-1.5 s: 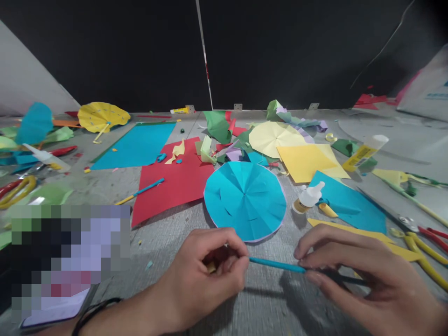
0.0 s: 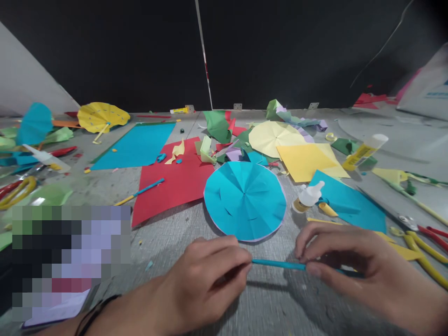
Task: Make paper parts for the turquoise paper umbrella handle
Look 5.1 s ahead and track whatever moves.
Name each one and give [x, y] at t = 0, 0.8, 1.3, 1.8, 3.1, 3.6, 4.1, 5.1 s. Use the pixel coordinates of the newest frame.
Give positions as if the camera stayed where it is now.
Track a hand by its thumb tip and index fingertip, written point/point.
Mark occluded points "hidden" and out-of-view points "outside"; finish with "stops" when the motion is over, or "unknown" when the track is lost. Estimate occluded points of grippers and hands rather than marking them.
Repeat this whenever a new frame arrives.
rolled turquoise paper stick: [298, 266] [299, 279] [301, 276] [300, 280] [299, 276] [302, 276] [309, 267] [312, 261]
small yellow paper roll: hidden hidden hidden hidden hidden [214, 285] [227, 257] [241, 240]
left hand: [244, 264]/[255, 272] [243, 290]/[257, 286] [238, 289]/[261, 274] [245, 287]/[255, 297] [265, 278]/[249, 291] [248, 252]/[254, 284] [240, 271]/[250, 237] [246, 243]/[248, 241]
right hand: [300, 264]/[303, 275] [310, 269]/[315, 289] [311, 265]/[316, 286] [312, 278]/[320, 291] [308, 277]/[313, 290] [314, 274]/[318, 288] [312, 262]/[317, 278] [321, 270]/[320, 269]

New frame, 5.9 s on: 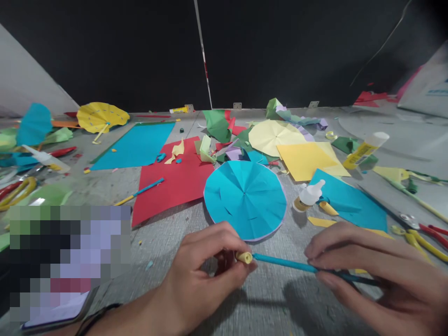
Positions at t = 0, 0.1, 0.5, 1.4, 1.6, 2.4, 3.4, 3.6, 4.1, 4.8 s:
rolled turquoise paper stick: [308, 268] [307, 270] [307, 271] [306, 270] [304, 270] [303, 269] [303, 274] [303, 275] [315, 265] [305, 257]
small yellow paper roll: [244, 257] [244, 256] [244, 260] [244, 259] [244, 259] [245, 259] [254, 272] [254, 272] [253, 272] [249, 262]
left hand: [251, 258]/[253, 265] [250, 259]/[254, 264] [247, 258]/[253, 265] [243, 255]/[255, 264] [243, 256]/[255, 264] [245, 256]/[256, 263] [261, 275]/[265, 275] [257, 276]/[266, 270] [261, 275]/[259, 271] [249, 265]/[253, 273]
right hand: [320, 272]/[316, 275] [321, 276]/[315, 277] [320, 276]/[314, 277] [320, 278]/[311, 275] [319, 281]/[308, 272] [322, 283]/[307, 276] unknown

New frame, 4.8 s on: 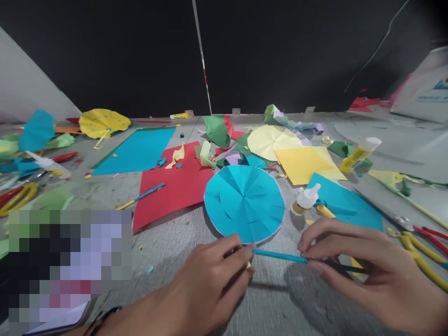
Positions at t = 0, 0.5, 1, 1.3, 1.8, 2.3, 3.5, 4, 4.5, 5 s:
rolled turquoise paper stick: [302, 259] [299, 263] [299, 265] [299, 269] [299, 274] [300, 281] [300, 294] [303, 297] [307, 296] [305, 273]
small yellow paper roll: [249, 265] [248, 263] [248, 253] stops
left hand: [248, 268]/[253, 276] [254, 266]/[247, 274] [242, 258]/[253, 265] [246, 264]/[254, 273] [250, 276]/[257, 288] [252, 284]/[265, 289] [247, 304]/[253, 310] [253, 308]/[258, 305] [261, 306]/[255, 305] [257, 287]/[255, 275]
right hand: [309, 255]/[309, 268] [307, 260]/[306, 273] [306, 261]/[304, 275] [310, 269]/[304, 279] [310, 272]/[309, 283] [311, 277]/[312, 287] [308, 290]/[317, 300] [315, 301]/[326, 305] [317, 292]/[328, 304] [314, 272]/[322, 289]

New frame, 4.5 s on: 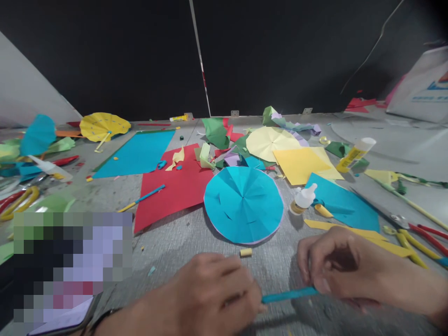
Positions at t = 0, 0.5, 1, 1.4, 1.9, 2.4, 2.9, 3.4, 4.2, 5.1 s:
rolled turquoise paper stick: [304, 292] [302, 270] [297, 274] [297, 275] [298, 250] [307, 244] [306, 250] [305, 261] [300, 266] [300, 261]
small yellow paper roll: [246, 253] [246, 253] [246, 253] [246, 253] [246, 253] [254, 253] [246, 253] [238, 248] [242, 251] [245, 244]
left hand: [260, 303]/[254, 303] [255, 284]/[254, 273] [250, 278]/[255, 281] [249, 277]/[256, 284] [245, 254]/[250, 254] [240, 256]/[262, 247] [240, 255]/[255, 257] [234, 241]/[237, 241] [240, 244]/[237, 251] [249, 242]/[233, 253]
right hand: [314, 288]/[325, 300] [310, 269]/[318, 285] [301, 271]/[310, 286] [300, 276]/[310, 288] [302, 256]/[307, 262] [310, 244]/[315, 257] [310, 250]/[313, 259] [309, 263]/[312, 270] [301, 267]/[307, 278] [301, 260]/[302, 271]

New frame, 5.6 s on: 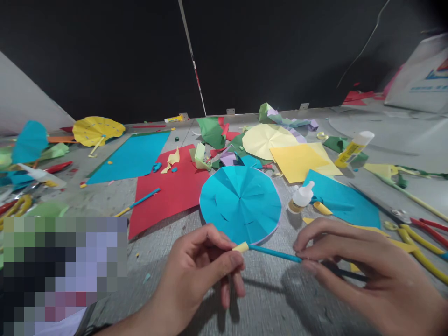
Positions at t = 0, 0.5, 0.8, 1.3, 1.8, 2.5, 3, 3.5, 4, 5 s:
rolled turquoise paper stick: [298, 259] [304, 258] [303, 258] [298, 259] [293, 259] [286, 265] [287, 267] [287, 268] [297, 253] [307, 286]
small yellow paper roll: [241, 248] [241, 241] [241, 242] [243, 244] [244, 242] [239, 242] [241, 243] [243, 245] [241, 228] [256, 297]
left hand: [247, 251]/[228, 256] [244, 242]/[240, 242] [243, 241]/[239, 241] [245, 245]/[242, 246] [242, 247]/[246, 241] [240, 244]/[241, 249] [242, 245]/[244, 253] [242, 245]/[244, 252] [230, 223]/[225, 228] [263, 324]/[260, 307]
right hand: [303, 259]/[302, 273] [309, 258]/[310, 269] [309, 259]/[308, 270] [312, 267]/[302, 267] [308, 265]/[297, 265] [308, 289]/[288, 280] [309, 291]/[288, 285] [308, 289]/[289, 286] [309, 256]/[300, 267] [317, 281]/[317, 299]

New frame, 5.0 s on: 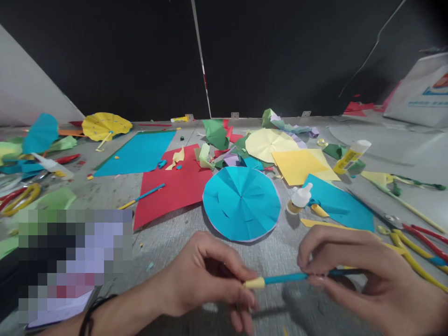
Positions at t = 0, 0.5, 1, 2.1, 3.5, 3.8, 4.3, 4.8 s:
rolled turquoise paper stick: [301, 276] [312, 313] [316, 324] [303, 276] [288, 254] [293, 265] [309, 325] [309, 329]
small yellow paper roll: [255, 283] outside hidden [253, 278] [247, 245] [249, 261] outside outside
left hand: [260, 305]/[258, 292] outside/[271, 329] outside [248, 289]/[264, 266] [252, 250]/[253, 244] [257, 283]/[260, 257] outside outside
right hand: [311, 273]/[310, 287] [313, 312]/[321, 320] [317, 335]/[326, 335] [303, 272]/[315, 287] [293, 253]/[298, 264] [299, 266]/[305, 275] [315, 330]/[319, 325] outside/[321, 330]

